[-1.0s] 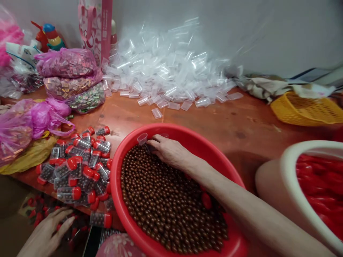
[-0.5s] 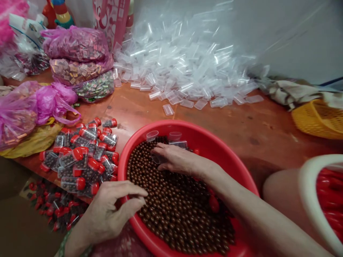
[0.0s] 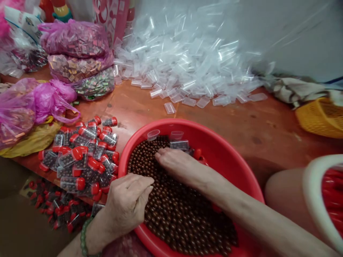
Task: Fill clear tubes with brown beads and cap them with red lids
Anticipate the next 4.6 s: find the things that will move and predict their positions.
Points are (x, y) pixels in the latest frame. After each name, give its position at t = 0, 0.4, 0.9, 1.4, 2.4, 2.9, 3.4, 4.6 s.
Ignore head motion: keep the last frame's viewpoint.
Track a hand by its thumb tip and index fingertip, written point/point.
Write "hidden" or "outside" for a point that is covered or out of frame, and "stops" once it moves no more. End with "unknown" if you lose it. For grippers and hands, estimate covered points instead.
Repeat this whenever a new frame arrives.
clear plastic tube: (161, 163) (165, 172) (172, 188) (176, 189) (168, 175) (166, 176) (160, 175) (158, 174)
red lid: hidden hidden hidden hidden (207, 175) (186, 176) hidden (173, 162)
left hand: (149, 186)/(157, 182) (137, 180)/(143, 159) (176, 201)/(183, 172) (182, 198)/(184, 189) (184, 186)/(181, 177) (185, 188)/(177, 179) (172, 182)/(169, 176) (170, 181)/(172, 165)
right hand: (164, 162)/(158, 166) (151, 194)/(141, 181) (176, 210)/(157, 185) (211, 197)/(194, 170) (226, 179)/(215, 177) (205, 178)/(189, 161) (177, 177)/(166, 151) (177, 167)/(171, 155)

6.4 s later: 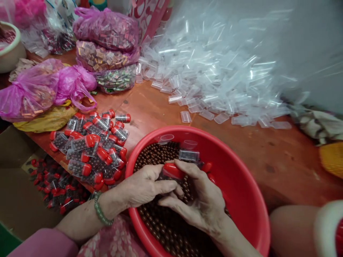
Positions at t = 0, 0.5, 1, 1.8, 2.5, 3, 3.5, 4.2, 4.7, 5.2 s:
clear plastic tube: (168, 178) (168, 178) (164, 174) (159, 181) (155, 185) hidden hidden hidden hidden hidden
red lid: (173, 171) (174, 169) (168, 164) (165, 167) (157, 172) hidden hidden hidden hidden hidden
clear plastic tube: (189, 156) (189, 156) (189, 156) (189, 156) (189, 156) (189, 156) hidden hidden (181, 202) (176, 199)
left hand: (194, 189)/(183, 192) (184, 189)/(193, 183) (188, 179)/(178, 182) (162, 152)/(173, 179) (154, 163)/(157, 167) unknown
right hand: (162, 197)/(174, 163) (177, 170)/(179, 167) unknown

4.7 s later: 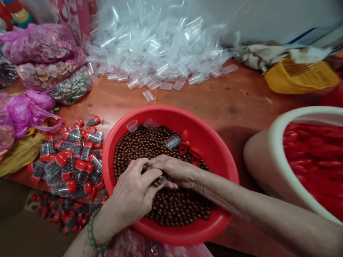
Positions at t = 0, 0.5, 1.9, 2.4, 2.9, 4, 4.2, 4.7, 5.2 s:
clear plastic tube: (159, 181) (151, 182) (142, 181) (138, 166) (139, 166) (127, 166) (130, 169) (140, 170) (139, 175)
red lid: hidden hidden hidden hidden hidden (151, 176) (151, 179) (172, 160) (140, 167)
left hand: (159, 183)/(164, 177) (160, 188)/(161, 168) (161, 190)/(155, 192) (148, 168)/(150, 168) (148, 169)/(152, 166) (147, 173)/(141, 166) (149, 176)/(145, 169) (154, 176)/(153, 173) (154, 181)/(157, 178)
right hand: (147, 169)/(151, 177) (163, 174)/(157, 175) (148, 184)/(148, 188) (178, 155)/(177, 156) (183, 150)/(184, 156) (160, 183)/(153, 176) (153, 184)/(150, 176) (170, 160)/(164, 152) (152, 172)/(136, 162)

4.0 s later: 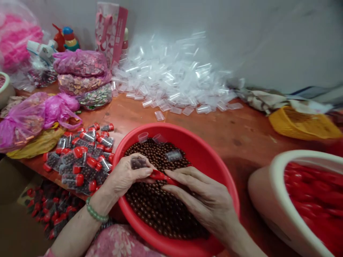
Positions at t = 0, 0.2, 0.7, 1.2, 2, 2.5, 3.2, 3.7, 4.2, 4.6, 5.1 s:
clear plastic tube: (139, 163) (141, 166) (148, 170) (148, 172) (149, 173) (146, 171) (147, 184) (70, 206) hidden hidden hidden
red lid: (159, 175) (159, 176) (179, 164) (150, 166) (152, 166) (148, 164) (147, 173) (77, 206) hidden hidden hidden
clear plastic tube: (174, 156) (174, 156) (174, 156) (174, 156) (174, 156) (174, 156) (174, 156) (172, 154) (167, 163) (164, 172) (158, 186)
left hand: (157, 171)/(151, 167) (157, 175)/(153, 170) (161, 177)/(160, 175) (160, 181)/(163, 180) (166, 177)/(156, 188) (162, 174)/(153, 186) (142, 163)/(147, 164) (73, 198)/(75, 212) (70, 217)/(76, 212) (132, 207)/(138, 194) (163, 188)/(167, 186)
right hand: (166, 183)/(161, 174) (160, 182)/(160, 172) (178, 164)/(174, 156) (161, 170)/(149, 159) (141, 196)/(148, 157) (145, 180)/(143, 154) (144, 188)/(143, 162) (181, 154)/(169, 152) (163, 161)/(165, 161) (156, 184)/(159, 184) (153, 178)/(157, 182)

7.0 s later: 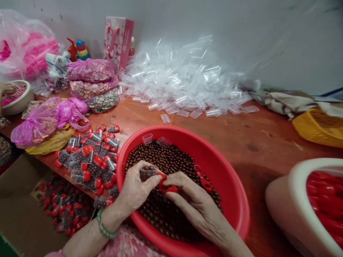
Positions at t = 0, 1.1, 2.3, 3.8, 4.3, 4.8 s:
clear plastic tube: (148, 173) (151, 179) (148, 176) (143, 174) (142, 173) (143, 183)
red lid: (161, 180) (158, 173) (150, 168) (145, 166) (144, 167) (143, 172)
left hand: (164, 177)/(159, 173) (167, 188)/(173, 186) (166, 182)/(162, 183) (164, 177)/(155, 181) (156, 172)/(155, 186) (142, 162)/(145, 173)
right hand: (167, 190)/(164, 188) (161, 178)/(153, 172) (143, 193)/(149, 165) (143, 182)/(144, 160) (143, 185)/(142, 161) (146, 182)/(138, 164)

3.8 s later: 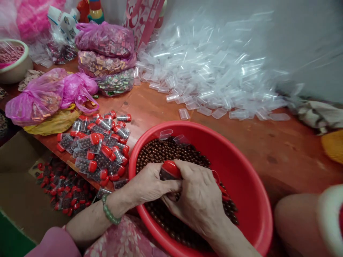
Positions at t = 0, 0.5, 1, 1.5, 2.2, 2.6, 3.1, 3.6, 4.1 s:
clear plastic tube: (168, 178) (170, 179) (166, 189) (172, 183) (174, 180) (176, 180) (170, 180) (168, 179) (166, 186)
red lid: (171, 168) (172, 170) (166, 174) (175, 167) (176, 168) (181, 171) (174, 173) (172, 172) (172, 170)
left hand: (203, 189)/(181, 187) (193, 182)/(181, 193) (161, 161)/(164, 174) (184, 174)/(187, 184) (195, 182)/(187, 196) (201, 191)/(201, 190) (196, 194)/(184, 195) (195, 192)/(181, 192) (179, 184)/(175, 190)
right hand: (161, 184)/(169, 160) (161, 187)/(171, 163) (164, 184)/(163, 164) (161, 188)/(173, 160) (175, 213)/(175, 162) (180, 172)/(177, 166) (175, 174)/(176, 172) (172, 176)/(174, 172) (175, 176)/(173, 176)

